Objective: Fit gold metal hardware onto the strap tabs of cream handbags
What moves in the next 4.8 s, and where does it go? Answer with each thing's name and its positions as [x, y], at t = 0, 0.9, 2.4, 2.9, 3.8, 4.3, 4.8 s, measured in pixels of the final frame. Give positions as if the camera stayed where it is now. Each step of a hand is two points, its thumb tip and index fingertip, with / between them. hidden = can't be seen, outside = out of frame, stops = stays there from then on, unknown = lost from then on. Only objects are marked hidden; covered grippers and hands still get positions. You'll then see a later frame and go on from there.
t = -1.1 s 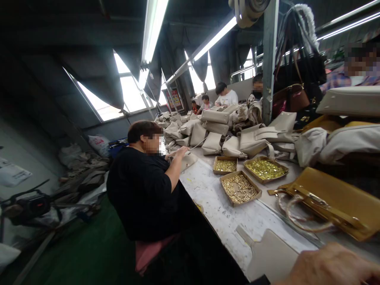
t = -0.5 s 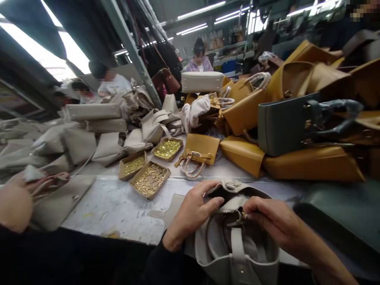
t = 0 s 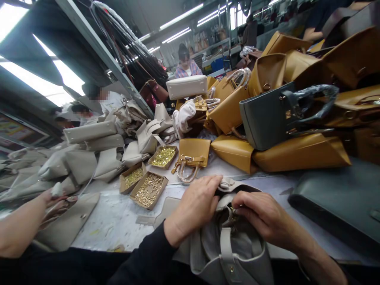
cream handbag with gold clasp: [229, 241] [216, 245] [214, 256] [214, 251] [212, 244] stops
left hand: [213, 195]/[223, 177] [200, 177]/[201, 178] [197, 192]/[198, 179] [200, 182]/[204, 178] [202, 183]/[205, 181] stops
right hand: [236, 209]/[237, 215] [214, 205]/[213, 210] [207, 202]/[208, 205] [208, 194]/[207, 195] [209, 192]/[205, 192] stops

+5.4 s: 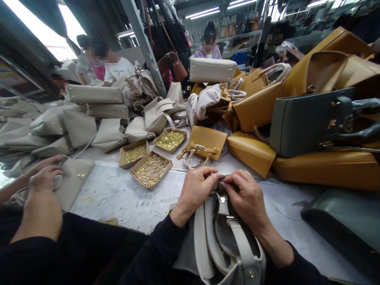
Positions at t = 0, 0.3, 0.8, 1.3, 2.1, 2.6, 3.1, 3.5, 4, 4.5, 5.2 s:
left hand: [219, 174]/[221, 174] [218, 174]/[219, 172] [219, 174]/[220, 172] [215, 175]/[215, 174] [217, 184]/[217, 174] [213, 183]/[217, 174] [212, 181]/[217, 173] [212, 179]/[214, 172] [211, 181]/[216, 173] [211, 182]/[214, 176] [211, 184]/[215, 182]
right hand: [225, 181]/[226, 186] [225, 180]/[228, 187] [225, 179]/[228, 186] [223, 182]/[224, 187] [224, 184]/[228, 183] [222, 185]/[226, 182] [219, 178]/[216, 178] [220, 177]/[216, 176] [222, 178]/[218, 173] [222, 181]/[220, 179] [218, 177]/[219, 183]

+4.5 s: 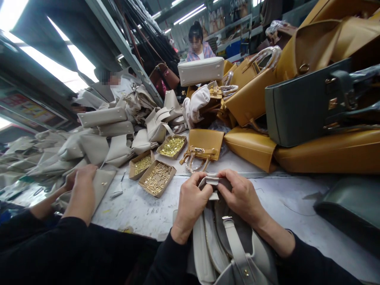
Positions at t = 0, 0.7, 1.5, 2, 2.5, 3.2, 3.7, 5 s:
cream handbag with gold clasp: [230, 241] [230, 241] [206, 252] [183, 274] [179, 274] [181, 255] [185, 250] [195, 254]
left hand: [208, 185]/[211, 178] [209, 187]/[213, 184] [195, 214]/[196, 210] [177, 229]/[174, 229] [177, 230]/[174, 225] [176, 222]/[176, 214] [180, 214]/[179, 209] [183, 200]/[185, 193]
right hand: [219, 183]/[216, 181] [214, 180]/[218, 185] [210, 214]/[193, 210] [194, 234]/[175, 232] [187, 228]/[171, 228] [181, 224]/[176, 214] [184, 216]/[179, 207] [190, 198]/[182, 188]

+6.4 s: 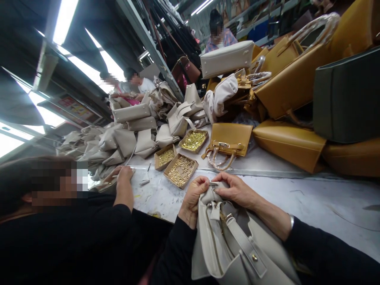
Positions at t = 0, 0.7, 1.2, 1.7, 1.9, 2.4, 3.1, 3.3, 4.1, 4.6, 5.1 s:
cream handbag with gold clasp: [237, 241] [230, 247] [231, 252] [231, 253] [232, 252] [235, 252] [233, 250] [234, 250] [224, 238] [226, 235] [224, 234]
left hand: [210, 183]/[206, 183] [208, 196]/[204, 194] [205, 198]/[205, 197] [204, 193]/[203, 196] [205, 193]/[205, 197] [204, 192]/[206, 197] stops
right hand: [218, 192]/[212, 185] [216, 192]/[212, 185] [218, 193]/[213, 185] [216, 193]/[212, 185] [215, 193]/[212, 185] [214, 193]/[211, 185] [214, 191]/[212, 185] [217, 192]/[212, 185] [212, 191]/[212, 186] [211, 193]/[212, 186] [207, 185]/[213, 187]

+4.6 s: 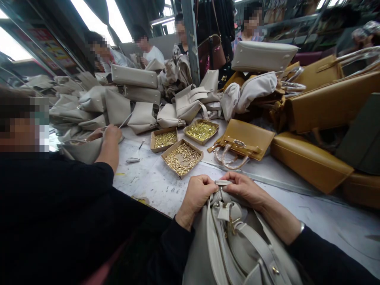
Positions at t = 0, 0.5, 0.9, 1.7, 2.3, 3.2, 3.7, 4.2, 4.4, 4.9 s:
cream handbag with gold clasp: [236, 241] [235, 239] [234, 239] [235, 239] [224, 244] [193, 242] stops
left hand: [217, 187]/[215, 190] [217, 188]/[215, 191] [216, 188]/[215, 192] [216, 189]/[215, 192] [205, 191]/[204, 194] [179, 192]/[178, 194] stops
right hand: [223, 190]/[222, 183] [221, 181]/[224, 184] [220, 189]/[221, 185] [222, 188]/[222, 184] [212, 193]/[211, 188] [182, 195]/[185, 189] stops

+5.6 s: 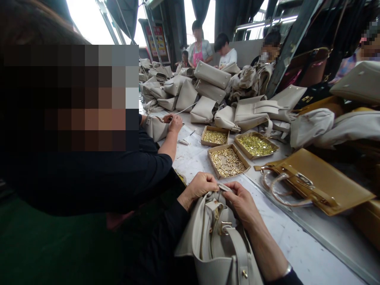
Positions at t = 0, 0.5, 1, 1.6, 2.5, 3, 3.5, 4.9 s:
cream handbag with gold clasp: [217, 239] [207, 225] [205, 221] [205, 222] [205, 223] [205, 223] [204, 227] [203, 218]
left hand: [218, 189]/[215, 189] [206, 177]/[204, 178] [205, 177]/[202, 177] [205, 170]/[202, 178] [190, 161]/[193, 167] [194, 158]/[195, 164] unknown
right hand: [221, 193]/[222, 188] [209, 180]/[210, 178] [206, 178]/[208, 176] [207, 178]/[209, 177] [207, 179]/[208, 176] [207, 179]/[208, 176] [208, 177]/[208, 175] [208, 176]/[209, 176]

